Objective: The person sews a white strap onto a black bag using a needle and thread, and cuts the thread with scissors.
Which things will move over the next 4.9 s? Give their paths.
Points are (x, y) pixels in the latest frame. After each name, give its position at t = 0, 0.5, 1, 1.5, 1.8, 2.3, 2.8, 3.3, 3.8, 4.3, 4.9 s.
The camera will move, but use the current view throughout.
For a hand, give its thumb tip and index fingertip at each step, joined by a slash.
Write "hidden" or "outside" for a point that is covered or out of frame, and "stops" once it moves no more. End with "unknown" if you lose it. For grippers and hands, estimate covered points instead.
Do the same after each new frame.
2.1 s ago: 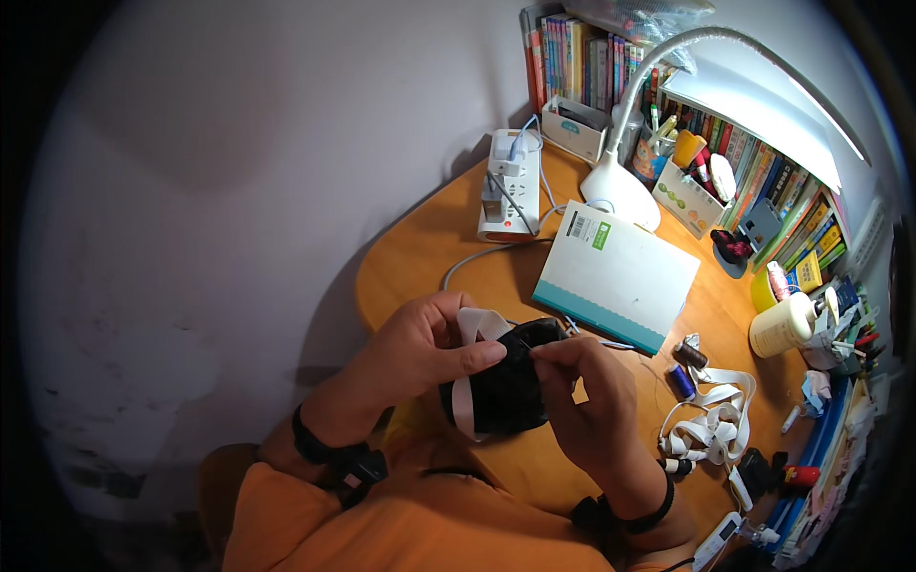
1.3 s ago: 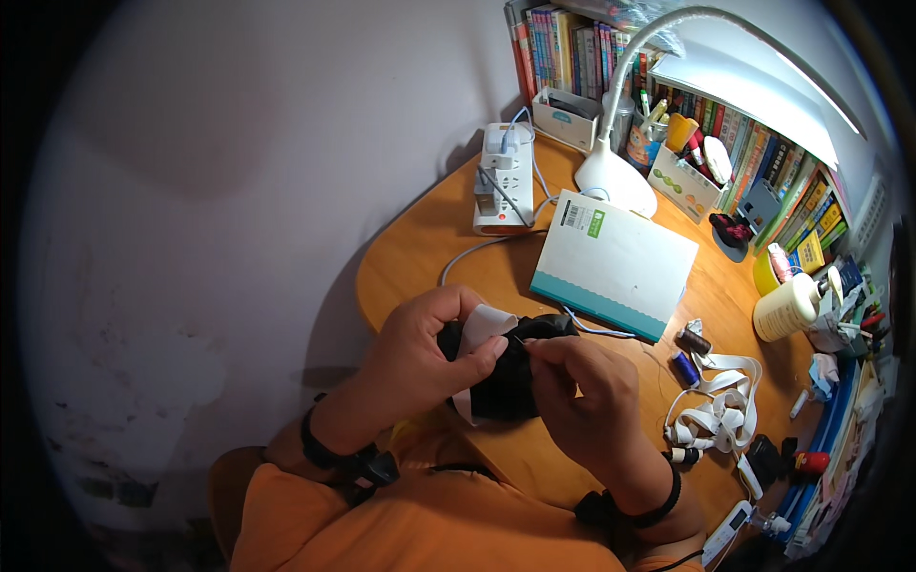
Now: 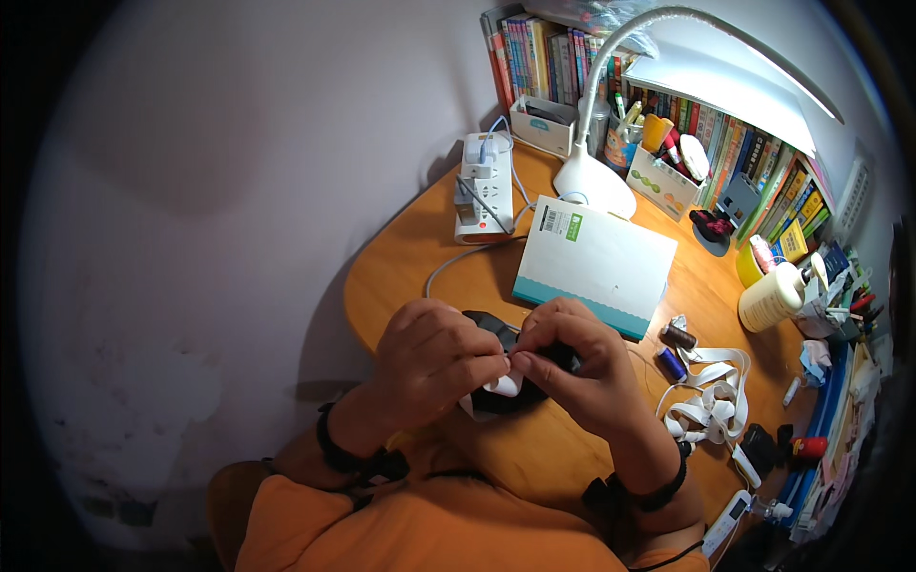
black bag with white strap: (504, 370) (518, 363) (499, 360) (498, 360) (510, 386) (503, 424) (502, 418) (507, 408) (501, 404) (501, 410) (513, 382)
sewing needle with thread: (508, 355) (593, 298) (506, 368) (507, 370) (506, 379) (511, 373) (512, 360) (505, 334) (510, 340) (512, 342) (580, 300)
left hand: (494, 370)/(500, 366) (476, 374)/(485, 373) (476, 381)/(480, 378) (474, 382)/(477, 377) (485, 390)/(481, 379) (485, 381)/(498, 365) (480, 365)/(498, 357) (490, 345)/(506, 343) (490, 334)/(505, 333) (505, 338)/(515, 340) (486, 334)/(494, 327)
right hand: (519, 364)/(529, 356) (599, 305)/(596, 301) (543, 379)/(523, 363) (542, 380)/(524, 364) (540, 378)/(523, 373) (522, 380)/(509, 375) (520, 368)/(517, 363) (512, 351)/(511, 348) (518, 347)/(522, 332) (524, 344)/(528, 337) (589, 292)/(587, 297)

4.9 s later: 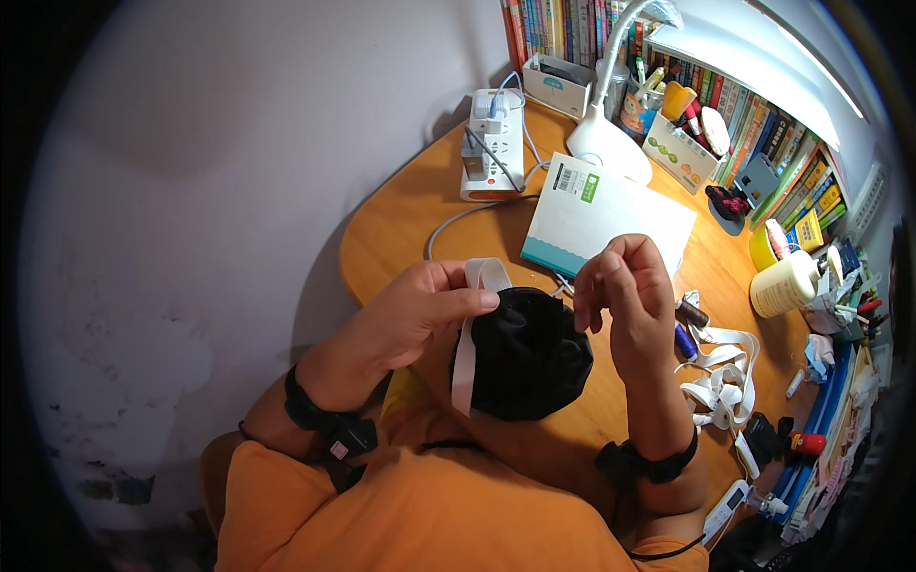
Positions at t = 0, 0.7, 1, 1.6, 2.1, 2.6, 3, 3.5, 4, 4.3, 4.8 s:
black bag with white strap: (521, 350) (496, 351) (495, 349) (499, 346) (514, 340) (518, 319) (519, 328) (522, 332) (524, 328) (509, 326) (509, 326)
sewing needle with thread: (597, 265) (517, 304) (517, 303) (522, 302) (531, 311) (517, 288) (533, 291) (539, 303) (581, 279) (521, 325) (519, 328)
left hand: (494, 296)/(502, 289) (490, 303)/(504, 286) (486, 302)/(500, 286) (499, 302)/(495, 293) (511, 312)/(505, 297) (507, 325)/(511, 309) (499, 328)/(505, 313) (499, 336)/(513, 332) (499, 350)/(500, 342) (487, 341)/(494, 338) (485, 339)/(493, 341)
right hand: (607, 256)/(604, 262) (541, 322)/(542, 315) (538, 322)/(539, 316) (540, 320)/(541, 315) (536, 320)/(546, 316) (539, 326)/(554, 309) (556, 299)/(558, 288) (556, 301)/(563, 301) (586, 287)/(586, 279) (550, 330)/(544, 323) (548, 338)/(544, 330)

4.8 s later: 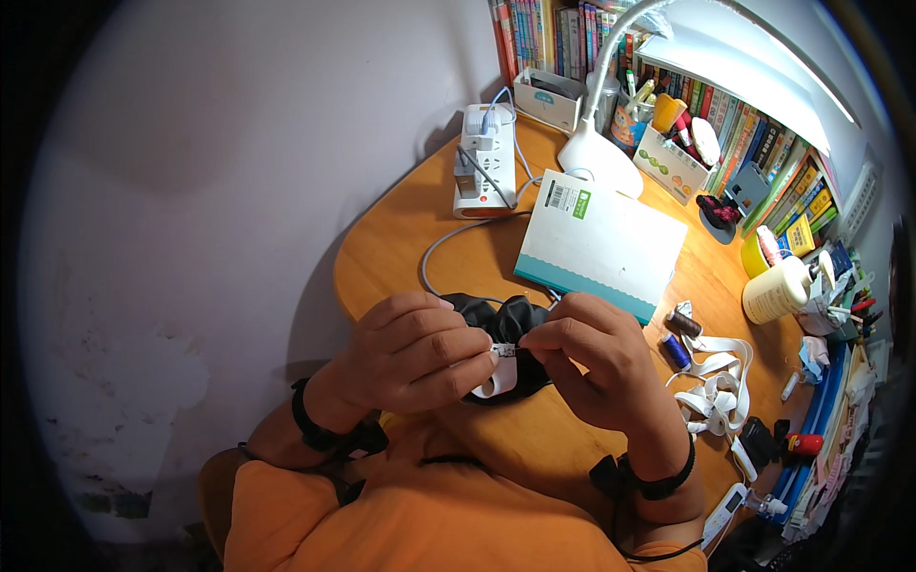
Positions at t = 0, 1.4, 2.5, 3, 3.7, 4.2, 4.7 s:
black bag with white strap: (504, 346) (507, 388) (506, 382) (501, 381) (499, 393) (510, 379) (489, 367)
sewing needle with thread: (514, 347) (524, 341) (516, 326) (510, 321) (521, 348) (582, 290) (503, 327)
left hand: (480, 358)/(489, 361) (494, 338)/(508, 326) (492, 328)/(510, 322) (492, 323)/(507, 316) (513, 343)/(523, 335) (493, 329)/(507, 319) (473, 324)/(485, 301)
right hand: (542, 356)/(538, 349) (524, 348)/(518, 345) (525, 332)/(521, 335) (518, 333)/(526, 319) (534, 349)/(540, 346) (581, 291)/(582, 295) (524, 348)/(525, 340)

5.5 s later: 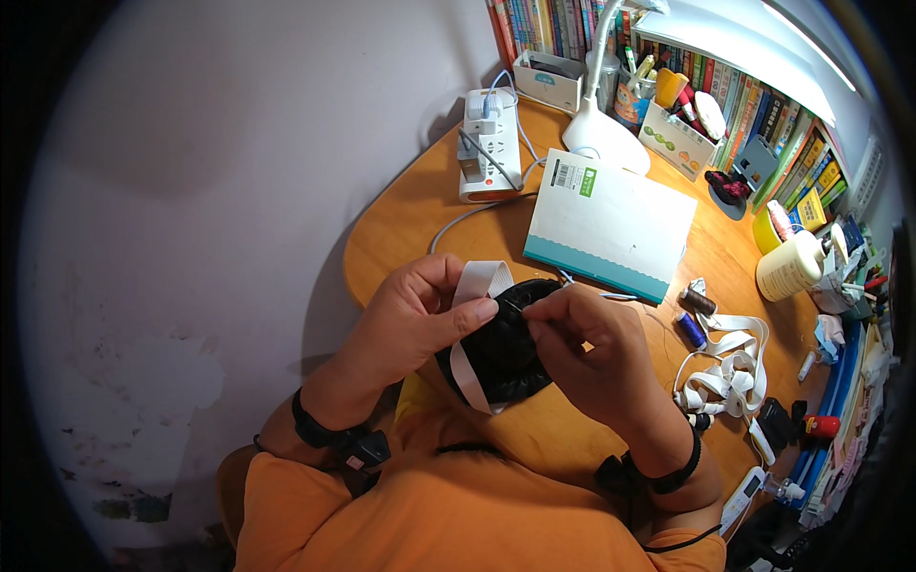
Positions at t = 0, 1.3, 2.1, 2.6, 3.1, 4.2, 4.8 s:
black bag with white strap: (499, 345) (515, 349) (520, 337) (522, 339) (533, 330) (510, 343) (522, 363)
sewing needle with thread: (515, 307) (529, 316) (518, 322) (548, 291) (571, 275) (520, 351) (516, 370)
left hand: (489, 309)/(488, 291) (512, 314)/(505, 299) (493, 332)/(504, 325) (508, 347)/(515, 337) (515, 368)/(524, 361) (473, 366)/(486, 358) (484, 382)/(494, 371)
right hand: (535, 329)/(537, 322) (536, 325)/(560, 317) (528, 332)/(540, 325) (550, 299)/(560, 302) (569, 289)/(578, 294) (562, 369)/(545, 350) (566, 374)/(536, 361)

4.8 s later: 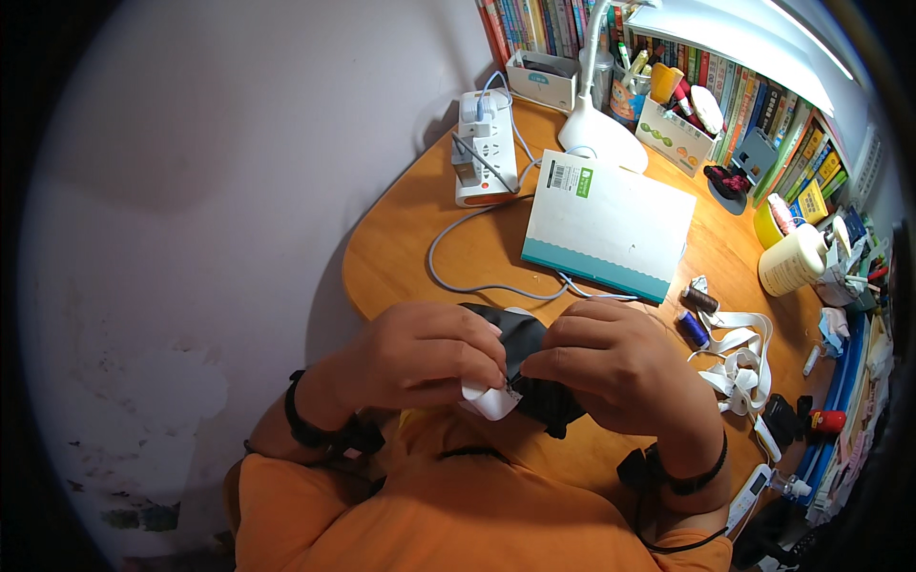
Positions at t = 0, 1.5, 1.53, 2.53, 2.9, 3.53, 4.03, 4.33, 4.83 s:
black bag with white strap: (521, 369) (519, 385) (520, 383) (515, 385) (516, 356) (499, 351) (500, 353) (503, 352) (514, 342)
sewing needle with thread: (515, 376) (528, 323) (529, 322) (531, 325) (569, 280) (509, 311) (512, 312) (514, 311) (521, 327)
left hand: (483, 389)/(493, 378) (501, 344)/(520, 332) (501, 342)/(521, 330) (520, 339)/(536, 327) (494, 316)/(503, 303) (495, 313)/(490, 299) (494, 313)/(483, 295) (495, 312)/(489, 291) (498, 318)/(487, 307)
right hand: (567, 379)/(535, 367) (537, 331)/(523, 327) (539, 328)/(525, 324) (545, 323)/(554, 318) (579, 282)/(581, 281) (533, 333)/(534, 321) (529, 330)/(527, 321) (531, 330)/(529, 321) (527, 338)/(532, 287)

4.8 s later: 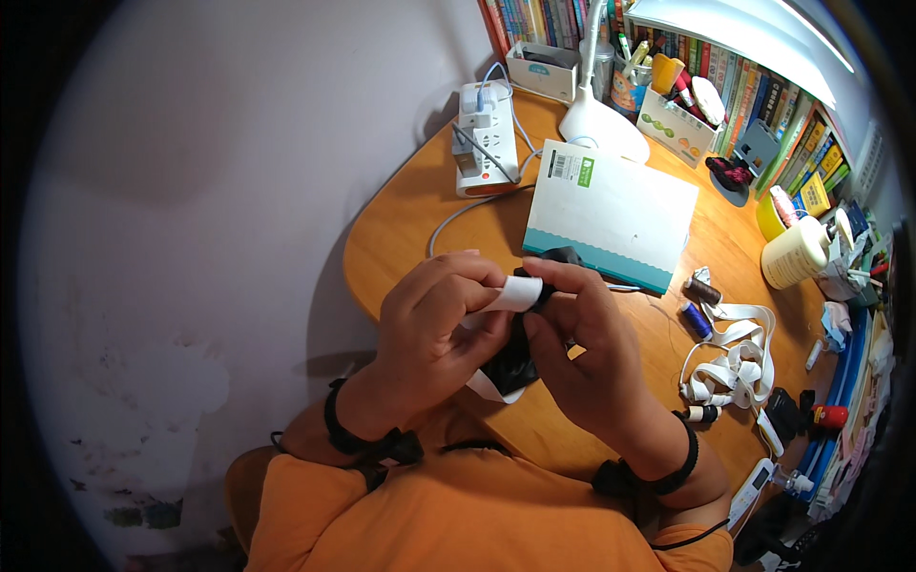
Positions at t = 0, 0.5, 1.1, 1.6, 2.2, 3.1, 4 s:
black bag with white strap: (515, 332) (524, 326) (538, 300) (532, 296) (532, 306) (518, 316) (532, 332)
sewing needle with thread: (522, 316) (533, 305) (548, 290) (539, 308) (600, 274) (529, 339) (537, 334)
left hand: (499, 308)/(488, 296) (517, 307)/(515, 281) (524, 324)/(517, 303) (505, 320)/(511, 328) (503, 344)/(510, 341) (493, 346)/(503, 348) (506, 351)/(508, 342)
right hand: (529, 328)/(533, 275) (541, 318)/(549, 275) (546, 334)/(562, 289) (562, 317)/(563, 304) (606, 274)/(610, 268) (557, 345)/(552, 336) (552, 334)/(555, 331)

